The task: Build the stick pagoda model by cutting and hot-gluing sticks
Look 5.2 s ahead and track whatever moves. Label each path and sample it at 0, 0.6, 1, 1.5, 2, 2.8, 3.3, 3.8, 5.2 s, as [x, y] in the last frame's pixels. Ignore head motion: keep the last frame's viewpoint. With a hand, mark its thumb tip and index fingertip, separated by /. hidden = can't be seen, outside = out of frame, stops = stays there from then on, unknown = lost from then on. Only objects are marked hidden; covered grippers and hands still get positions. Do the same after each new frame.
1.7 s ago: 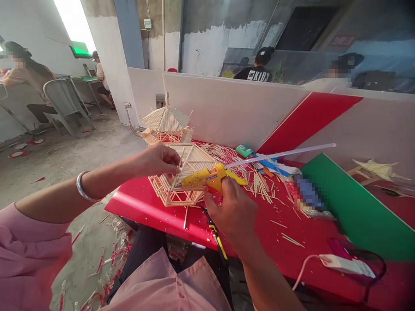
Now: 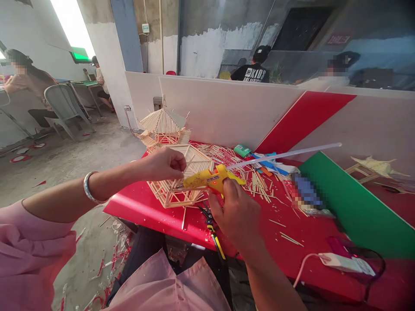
yellow hot glue gun: [215, 178] [223, 178] [230, 179] [234, 180] [239, 183] [243, 186] [240, 185] [239, 187] [236, 187]
thin wooden stick: [185, 168] [184, 180] [185, 187] [185, 189] [186, 190] [187, 191] [185, 193] [192, 195] [181, 196]
left hand: [181, 178]/[182, 174] [181, 178]/[182, 177] [180, 180]/[183, 181] [179, 182]/[183, 183] [178, 184]/[183, 188] [177, 186]/[180, 192] [183, 187]/[184, 193] [183, 189]/[185, 196] [180, 209]/[184, 196]
right hand: [213, 189]/[219, 181] [224, 191]/[228, 185] [232, 191]/[234, 186] [237, 193]/[240, 187] [245, 196]/[250, 190] [252, 199]/[255, 192] [247, 199]/[252, 193] [242, 199]/[250, 197] [236, 198]/[244, 191]

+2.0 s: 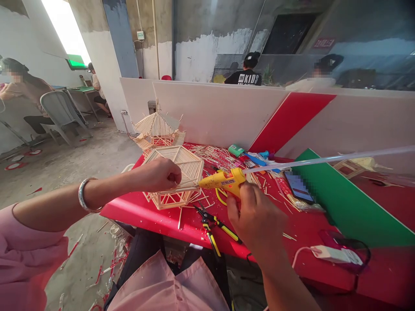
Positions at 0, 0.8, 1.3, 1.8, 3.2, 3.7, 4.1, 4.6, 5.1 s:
yellow hot glue gun: [228, 180] [231, 182] [228, 182] [227, 184] [224, 184] [211, 183] [210, 180] [222, 184] [240, 197]
thin wooden stick: [178, 189] [179, 190] [178, 191] [184, 193] [174, 195] [170, 197] [170, 196] [171, 196] [174, 196]
left hand: [170, 184]/[175, 187] [169, 185]/[172, 191] [175, 186]/[177, 192] [175, 188]/[178, 194] [173, 208]/[176, 194] [161, 204]/[165, 189] [160, 204]/[165, 191] [161, 202]/[165, 190] [171, 204]/[169, 190]
right hand: [234, 192]/[238, 187] [239, 194]/[242, 188] [234, 195]/[239, 189] [231, 195]/[238, 192] [225, 194]/[232, 187] [214, 194]/[218, 183] [211, 191]/[218, 185] [211, 195]/[225, 196] [225, 206]/[241, 208]

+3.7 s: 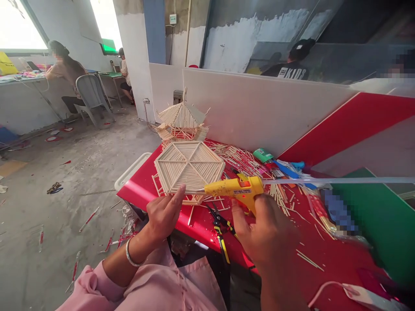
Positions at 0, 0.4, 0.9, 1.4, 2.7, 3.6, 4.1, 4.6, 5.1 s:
yellow hot glue gun: [241, 187] [239, 185] [251, 192] [271, 210] [249, 211] [247, 202] stops
left hand: [178, 198]/[185, 184] [176, 198]/[185, 186] [178, 196]/[185, 185] [187, 200]/[190, 186] [180, 193]/[187, 191] [186, 191]/[195, 190] stops
right hand: [239, 200]/[246, 189] [235, 196]/[245, 191] [235, 200]/[250, 204] [248, 215]/[267, 220] [234, 223]/[248, 217] unknown

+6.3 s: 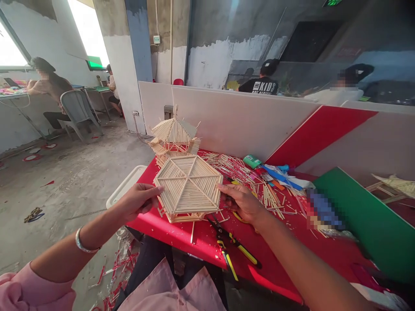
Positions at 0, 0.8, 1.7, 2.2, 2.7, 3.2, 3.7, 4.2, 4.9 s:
hexagonal stick pagoda body: [188, 186] [187, 188] [194, 186] [190, 185] [174, 188] [170, 166] [175, 174] [148, 173] [161, 188]
left hand: [163, 188]/[154, 202] [169, 169]/[160, 174] [186, 159]/[175, 158] [175, 160]/[166, 161] [172, 164]/[165, 165] [166, 188]/[150, 197] [166, 201]/[152, 211] [127, 181]/[123, 184] [135, 178]/[134, 179]
right hand: [219, 184]/[223, 197] [205, 166]/[209, 168] [220, 185]/[223, 193] [224, 189]/[220, 184] [227, 190]/[224, 178] [209, 210]/[208, 202] [210, 207]/[205, 204] [206, 231]/[200, 230] [217, 203]/[212, 215]

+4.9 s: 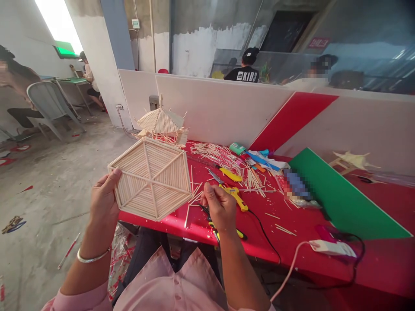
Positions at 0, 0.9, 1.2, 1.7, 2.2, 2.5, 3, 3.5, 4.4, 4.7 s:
hexagonal stick pagoda body: [151, 179] [158, 164] [155, 166] [158, 175] [161, 183] [156, 181] [159, 184] [163, 188] [176, 162] [171, 168]
left hand: [122, 170]/[122, 172] [125, 166]/[129, 167] [121, 168]/[124, 170] [124, 173]/[127, 174] [126, 180]/[128, 182] [120, 178]/[124, 178] [108, 179]/[121, 182] [115, 182]/[122, 187] [127, 181]/[145, 186] [137, 183]/[151, 182]
right hand: [205, 186]/[202, 198] [146, 208]/[147, 202] [141, 231]/[142, 240] [182, 199]/[178, 200] [168, 166]/[169, 172] [158, 292]/[179, 281] [182, 179]/[178, 178] [176, 188]/[172, 180] [178, 200]/[168, 195] [178, 200]/[173, 200]

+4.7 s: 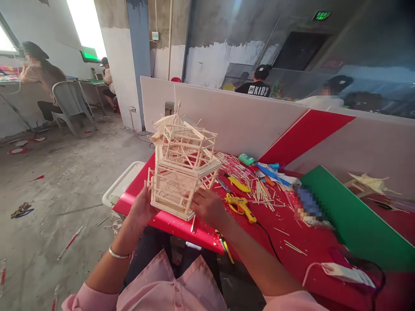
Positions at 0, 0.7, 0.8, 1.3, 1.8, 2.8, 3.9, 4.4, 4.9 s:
hexagonal stick pagoda body: [184, 171] [174, 175] [172, 175] [172, 178] [171, 180] [171, 180] [171, 180] [170, 178] [177, 198]
left hand: [150, 182]/[163, 182] [133, 190]/[142, 186] [128, 192]/[138, 187] [134, 195]/[142, 189] [144, 199]/[146, 199] [179, 257]/[173, 263] [165, 277]/[155, 278] [147, 199]/[147, 195] [137, 197]/[149, 195]
right hand: [189, 202]/[183, 202] [174, 203]/[168, 199] [173, 203]/[167, 199] [171, 219]/[165, 213] [181, 228]/[179, 223] [182, 241]/[187, 252] [186, 215]/[193, 201] [181, 197]/[182, 199] [207, 198]/[207, 202]

